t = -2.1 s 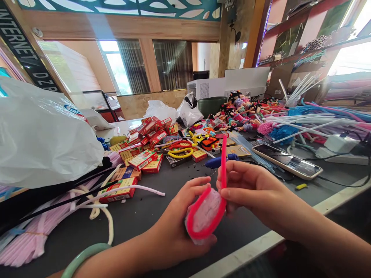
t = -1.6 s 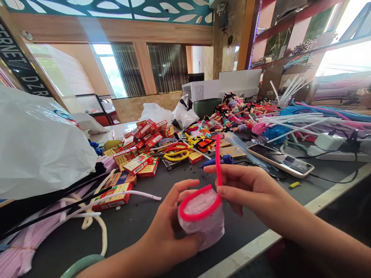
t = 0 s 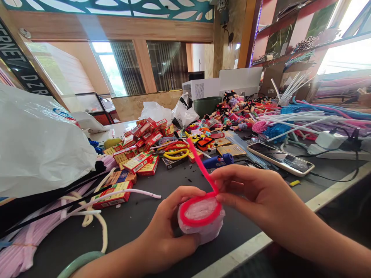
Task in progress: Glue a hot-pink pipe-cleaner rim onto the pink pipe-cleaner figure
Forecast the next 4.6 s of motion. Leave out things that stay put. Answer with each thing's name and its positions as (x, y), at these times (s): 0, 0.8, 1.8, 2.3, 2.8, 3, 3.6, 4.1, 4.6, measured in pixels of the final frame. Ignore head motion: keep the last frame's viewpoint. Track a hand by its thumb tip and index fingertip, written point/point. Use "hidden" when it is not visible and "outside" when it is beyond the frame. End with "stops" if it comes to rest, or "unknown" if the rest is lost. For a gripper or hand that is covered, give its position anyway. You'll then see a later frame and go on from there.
hot-pink pipe cleaner: (217, 196) (205, 200) (201, 203) (198, 202) (198, 194) stops
left hand: (200, 243)/(205, 200) (201, 244)/(203, 200) (210, 246)/(196, 201) (208, 237)/(198, 201) (200, 232)/(197, 207) (199, 229)/(194, 205) (195, 216)/(188, 205) (192, 216)/(189, 210) (189, 215)/(187, 207)
right hand: (215, 195)/(206, 184) (213, 196)/(194, 207) (216, 198)/(194, 211) (215, 196)/(194, 205) (213, 194)/(205, 203) (211, 193)/(207, 202) (256, 174)/(238, 161) (268, 153)/(268, 146) (267, 157)/(270, 151)

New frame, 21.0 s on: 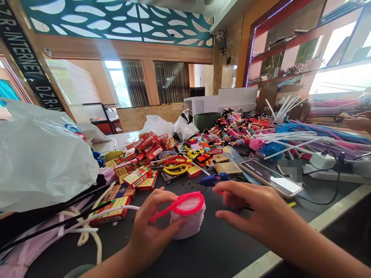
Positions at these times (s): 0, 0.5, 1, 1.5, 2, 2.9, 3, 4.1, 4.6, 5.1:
hot-pink pipe cleaner: (184, 198) (187, 203) (185, 201) (186, 202) (186, 203) (199, 197) (199, 196) hidden (197, 199) (198, 199)
left hand: (183, 213)/(178, 203) (183, 219)/(178, 206) stops
right hand: (219, 209)/(211, 196) (201, 229)/(205, 199) (205, 247)/(203, 220) (209, 247)/(201, 229) (205, 246)/(199, 233) (272, 183)/(277, 181) (280, 183)/(286, 180) (298, 181)/(305, 184) (281, 175)/(282, 173) (267, 178)/(271, 177)

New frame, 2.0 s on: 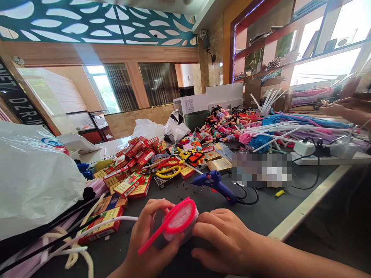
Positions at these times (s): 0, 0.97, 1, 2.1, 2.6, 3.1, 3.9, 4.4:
hot-pink pipe cleaner: (176, 207) (190, 199) (189, 198) hidden (189, 201) stops
right hand: (195, 249)/(190, 237) (258, 177)/(264, 174) (266, 175)/(272, 171) (284, 170)/(291, 172) (269, 166)/(270, 164) (257, 171)/(261, 169) (256, 169)/(253, 169) (266, 177)/(252, 169)

